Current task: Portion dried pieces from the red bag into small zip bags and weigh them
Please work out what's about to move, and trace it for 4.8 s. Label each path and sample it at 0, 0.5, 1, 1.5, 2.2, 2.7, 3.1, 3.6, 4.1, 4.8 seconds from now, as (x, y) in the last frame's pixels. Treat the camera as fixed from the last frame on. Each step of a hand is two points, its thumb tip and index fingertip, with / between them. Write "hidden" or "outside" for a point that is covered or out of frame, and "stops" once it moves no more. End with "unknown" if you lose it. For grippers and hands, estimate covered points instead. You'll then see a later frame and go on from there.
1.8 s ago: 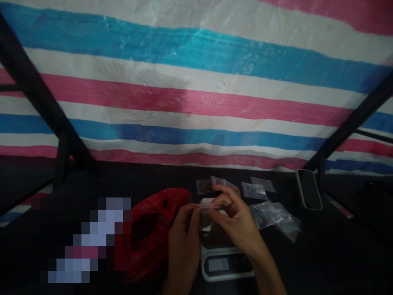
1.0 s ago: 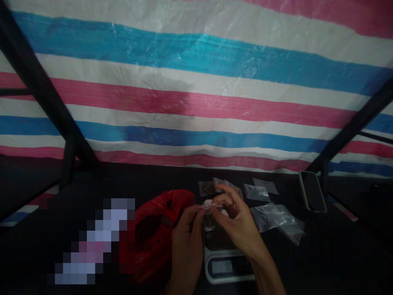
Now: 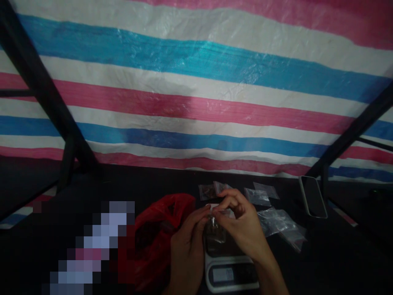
small filled zip bag: (216, 227) (199, 190) stops
small clear zip bag: hidden hidden (265, 216) (217, 240) (180, 256) (123, 261) (126, 249) (115, 241) (140, 235) (163, 242)
small clear plastic scoop cup: hidden hidden hidden hidden (155, 234) (168, 225) (171, 233) (166, 233) (164, 231) (175, 236)
red plastic bag of dried pieces: (154, 239) (154, 239) (154, 239) (154, 239) (154, 239) (154, 239) (153, 253) (144, 254) (122, 278) (122, 278)
left hand: (202, 217)/(208, 210) (188, 225)/(194, 208) (193, 233)/(206, 227) (215, 243)/(220, 217) (193, 257)/(190, 233) (130, 252)/(123, 234) (135, 241)/(138, 227) (133, 225)/(131, 219) (149, 235)/(141, 213) (165, 250)/(172, 220)
right hand: (212, 208)/(218, 196) (237, 191)/(238, 187) (255, 213)/(255, 214) (225, 234)/(217, 226) (184, 242)/(179, 220) (169, 230)/(162, 218) (178, 243)/(160, 229) (165, 241)/(151, 228) (166, 247)/(161, 226) (173, 251)/(164, 232)

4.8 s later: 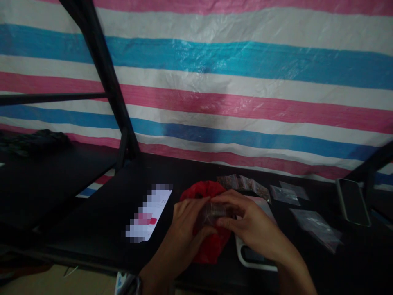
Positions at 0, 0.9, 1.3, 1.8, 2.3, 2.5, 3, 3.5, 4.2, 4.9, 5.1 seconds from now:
small clear zip bag: (203, 216) (199, 207) (162, 207) (181, 243) (171, 234) (167, 231) (181, 213) (195, 210) (196, 212) (195, 213) (200, 213)
small clear plastic scoop cup: (218, 211) (210, 200) (217, 213) (203, 220) (200, 221) (203, 217) (211, 205) (211, 204) (209, 212) (207, 202) (206, 201)
left hand: (204, 223)/(210, 200) (208, 215)/(204, 191) (164, 200)/(171, 195) (181, 237)/(187, 237) unknown
right hand: (217, 221)/(209, 206) (217, 204)/(204, 193) (220, 211)/(202, 204) (218, 226)/(195, 217) (211, 233)/(186, 221) (211, 233)/(186, 217) (214, 217)/(204, 202) (216, 211)/(203, 197) (220, 215)/(207, 219) (214, 204)/(202, 194) (211, 205)/(200, 196)

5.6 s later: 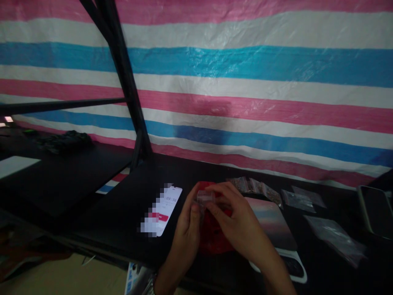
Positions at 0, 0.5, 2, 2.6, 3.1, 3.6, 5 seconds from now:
small clear zip bag: (200, 206) (167, 227) (184, 222) (201, 202) (187, 204) (186, 200) (202, 204)
small clear plastic scoop cup: (206, 197) (221, 212) (218, 210) (222, 201) (216, 206) (214, 205) (213, 199)
red plastic bag of dried pieces: (212, 220) (212, 220) (212, 220) (220, 213) (211, 210) (211, 211) (214, 216)
left hand: (198, 201)/(197, 186) (176, 222)/(168, 209) (195, 216)/(187, 201) (201, 201)/(197, 183) (190, 205)/(191, 189) (197, 198)/(192, 187) (207, 207)/(205, 186)
right hand: (209, 202)/(202, 192) (228, 211)/(215, 206) (227, 216)/(213, 208) (229, 201)/(217, 193) (220, 207)/(207, 199) (214, 209)/(205, 199) (219, 202)/(207, 192)

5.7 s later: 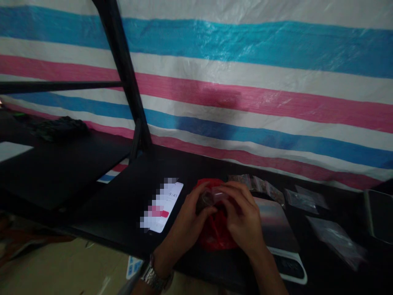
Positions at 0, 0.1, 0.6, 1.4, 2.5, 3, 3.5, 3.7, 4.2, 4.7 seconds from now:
small clear zip bag: (205, 200) (201, 198) (198, 200) (194, 194) (192, 191) (189, 203) (192, 201) (195, 199) (203, 201) (191, 194)
small clear plastic scoop cup: (219, 196) (223, 190) (215, 199) (216, 197) (220, 198) (221, 208) (220, 204) (219, 195) (219, 196) (223, 194)
left hand: (210, 205)/(208, 184) (205, 199)/(202, 180) (203, 196)/(199, 184) (199, 191)/(195, 179) (199, 191)/(191, 174) (198, 197)/(190, 187) (199, 193)/(192, 187) (203, 198)/(193, 181) (208, 205)/(202, 182) (196, 192)/(186, 173)
right hand: (228, 196)/(216, 189) (229, 195)/(220, 186) (223, 204)/(211, 196) (220, 203)/(214, 193) (227, 203)/(217, 195) (230, 215)/(217, 208) (226, 214)/(210, 201) (227, 202)/(221, 188) (224, 201)/(216, 190) (227, 201)/(221, 189)

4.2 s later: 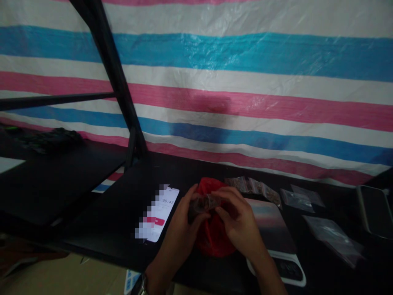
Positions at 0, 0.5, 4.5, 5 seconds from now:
small clear zip bag: (198, 207) (185, 201) (218, 204) (237, 196)
small clear plastic scoop cup: (212, 202) (218, 199) hidden (216, 212)
left hand: (203, 211)/(197, 187) (190, 198)/(180, 180) unknown
right hand: (218, 206)/(209, 196) (223, 206)/(216, 194) (222, 203)/(216, 192) (240, 200)/(241, 189)

